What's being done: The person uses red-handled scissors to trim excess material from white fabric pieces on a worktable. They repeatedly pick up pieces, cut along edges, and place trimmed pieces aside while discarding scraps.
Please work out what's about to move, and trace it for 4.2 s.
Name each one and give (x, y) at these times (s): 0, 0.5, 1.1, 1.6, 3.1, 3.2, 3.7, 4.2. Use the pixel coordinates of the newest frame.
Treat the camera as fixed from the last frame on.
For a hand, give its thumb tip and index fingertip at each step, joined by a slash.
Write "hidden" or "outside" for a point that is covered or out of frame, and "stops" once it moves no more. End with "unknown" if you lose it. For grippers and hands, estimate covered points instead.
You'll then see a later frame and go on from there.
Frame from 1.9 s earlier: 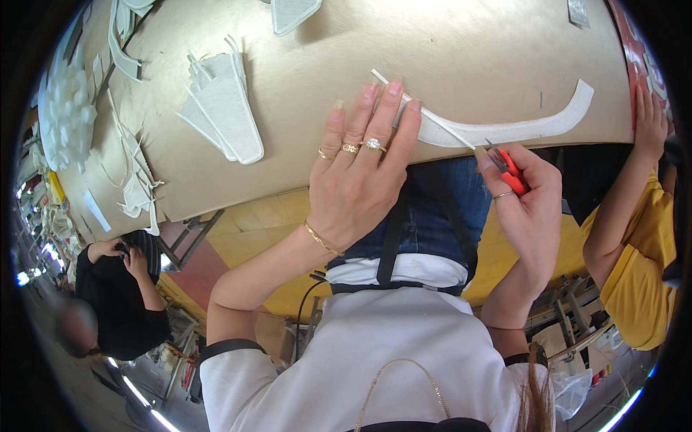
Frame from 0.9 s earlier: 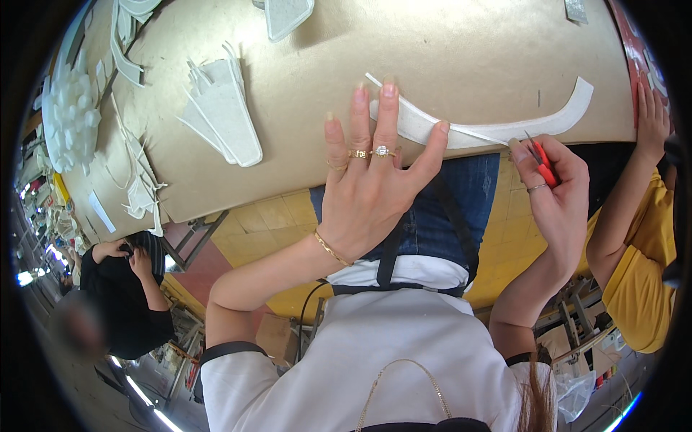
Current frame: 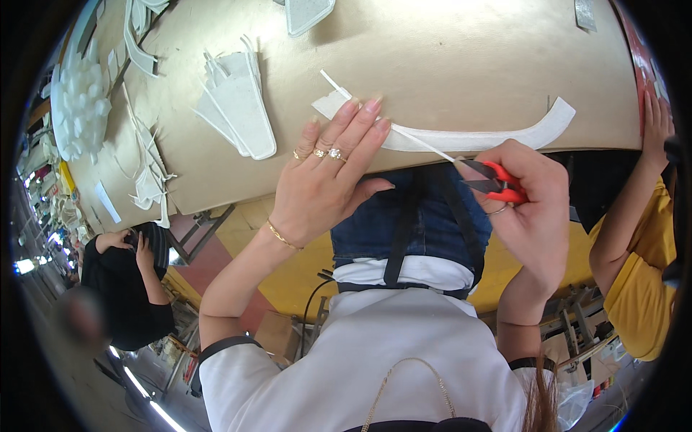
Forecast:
red-handled thread snips: (497, 183) (516, 160) (515, 154) (522, 167) (529, 168) (529, 167) (535, 162) (534, 159)
thin white cord: (438, 152) (460, 143) (466, 140) (472, 147) (485, 145) (484, 145) (491, 146) (495, 145)
left hand: (385, 184)/(386, 122) (405, 196)/(402, 129) (430, 202)/(425, 136) (439, 194)/(427, 133) (432, 214)/(427, 138) (450, 215)/(435, 140) (452, 201)/(435, 135) (477, 200)/(482, 140)
right hand: (469, 173)/(482, 169) (493, 153)/(509, 156) (493, 152)/(505, 151) (501, 164)/(514, 158) (507, 163)/(516, 162) (507, 162)/(517, 162) (516, 158)/(529, 158) (518, 163)/(525, 155)

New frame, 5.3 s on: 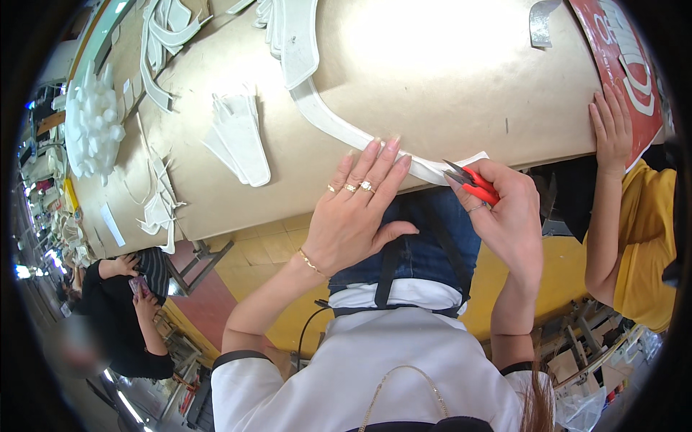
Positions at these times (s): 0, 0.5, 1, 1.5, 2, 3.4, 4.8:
red-handled thread snips: (472, 185) (493, 189) (499, 186) (505, 181) (504, 164) (512, 145) (530, 63)
thin white cord: (435, 171) (454, 175) (459, 174) (463, 170) (466, 165) (482, 153) (515, 106)
right hand: (461, 181)/(472, 181) (479, 190)/(489, 186) (484, 187)/(495, 184) (488, 180)/(500, 178) (494, 169)/(500, 160) (503, 154)/(509, 142) (529, 74)/(539, 56)

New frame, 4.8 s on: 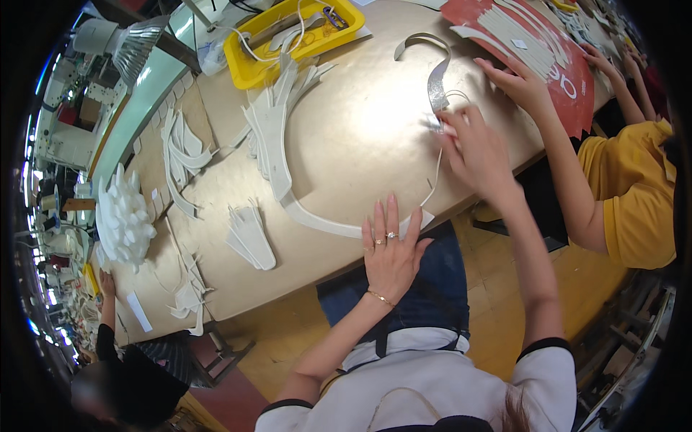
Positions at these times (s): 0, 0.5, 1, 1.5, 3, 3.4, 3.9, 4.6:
red-handled thread snips: (437, 126) (434, 192) (450, 176) (490, 150) (449, 256) (425, 255) (417, 252) (380, 237)
thin white cord: (439, 164) (457, 98) (457, 98) (469, 125) (409, 254) (387, 259) (370, 253) (341, 246)
left hand: (425, 239)/(416, 207) (425, 236)/(416, 204) (419, 244)/(404, 209) (402, 239)/(396, 217) (396, 260)/(399, 241) (378, 247)/(386, 242) (343, 232)/(328, 202) (351, 262)/(332, 240)
right hand: (438, 136)/(443, 117) (442, 202)/(440, 186) (456, 179)/(443, 154) (481, 151)/(485, 144) (424, 266)/(413, 215) (404, 264)/(389, 212) (389, 259)/(394, 253) (363, 245)/(373, 245)

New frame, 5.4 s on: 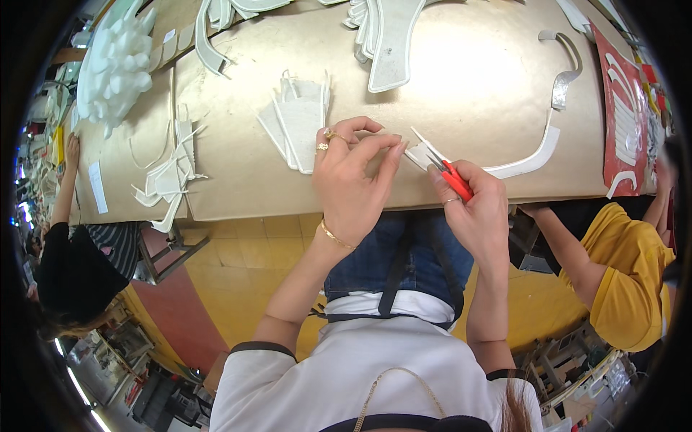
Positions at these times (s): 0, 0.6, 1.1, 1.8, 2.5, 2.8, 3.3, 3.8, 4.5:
red-handled thread snips: (451, 177) (447, 179) (446, 179) (475, 195) (470, 189) (470, 185) (502, 189) (501, 182) (498, 180)
thin white cord: (416, 161) (415, 161) (413, 160) (441, 182) (443, 182) (446, 182) (468, 185) (469, 182) (481, 182)
left hand: (397, 148)/(393, 143) (396, 148)/(392, 142) (396, 157)/(391, 133) (405, 202)/(417, 166) (390, 203)/(432, 179) (394, 205)/(438, 178) (421, 213)/(440, 182) (435, 221)/(447, 181) (462, 222)/(465, 176)
right hand: (437, 170)/(452, 188) (435, 174)/(447, 186) (434, 174)/(447, 187) (461, 193)/(468, 196) (459, 191)/(464, 193) (458, 188)/(463, 190) (492, 194)/(498, 190) (491, 184)/(500, 190) (497, 184)/(505, 186)

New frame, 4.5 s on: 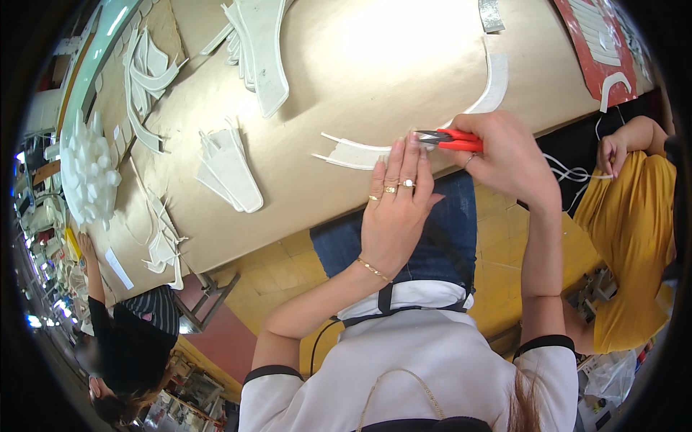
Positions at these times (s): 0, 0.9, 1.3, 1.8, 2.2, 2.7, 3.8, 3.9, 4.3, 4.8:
red-handled thread snips: (454, 140) (473, 120) (498, 97) (501, 99) (497, 97) (454, 143) (450, 145) (459, 136) (468, 120) (460, 118)
long curved white fabric piece: (432, 144) (432, 144) (432, 144) (432, 144) (436, 139) (387, 173) (367, 182) stops
thin white cord: (436, 150) (459, 133) (512, 134) (514, 136) (514, 137) hidden (483, 180) (484, 174) (486, 154) (489, 156)
left hand: (437, 196)/(418, 149) (467, 182)/(446, 135) (462, 178)/(443, 133) (468, 178)/(451, 131) (489, 164)/(476, 113) (432, 199)/(428, 152) (441, 206)/(426, 161) (440, 204)/(426, 161) (449, 199)/(429, 157) (461, 183)/(441, 138)
right hand: (453, 146)/(466, 144) (468, 130)/(484, 127) (486, 112)/(500, 104) (489, 112)/(507, 108) (492, 108)/(503, 102) (461, 153)/(471, 147) (458, 155)/(465, 148) (467, 146)/(476, 140) (467, 138)/(469, 123) (465, 133)/(470, 119)

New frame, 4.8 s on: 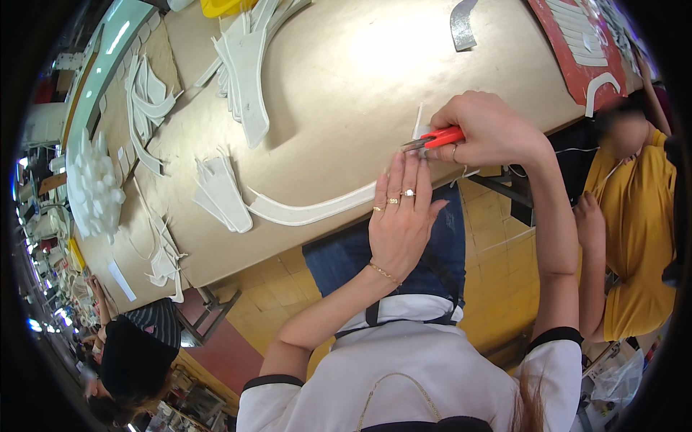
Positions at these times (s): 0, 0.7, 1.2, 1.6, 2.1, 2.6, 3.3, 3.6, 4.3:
red-handled thread snips: (437, 138) (447, 104) (443, 104) (438, 89) (445, 28) (457, 115) (452, 74) (445, 71) (572, 223)
long curved white fabric piece: (349, 201) (349, 201) (349, 201) (349, 201) (349, 201) (349, 201) (349, 204) (338, 248) (238, 5)
thin white cord: (467, 173) (474, 150) (473, 151) (476, 134) (487, 100) (460, 57) (480, 128) (493, 142) (518, 224)
left hand: (442, 201)/(420, 158) (444, 199)/(421, 160) (450, 182)/(428, 136) (447, 181)/(427, 134) (448, 183)/(428, 135) (446, 180)/(426, 134) (422, 188)/(411, 155) (394, 227)/(406, 211) (246, 17)/outside
right hand: (441, 152)/(447, 138) (444, 124)/(447, 110) (443, 122)/(447, 110) (439, 98)/(442, 78) (440, 54)/(439, 18) (459, 125)/(453, 100) (452, 76)/(448, 50) (458, 72)/(448, 53) (546, 213)/(552, 206)

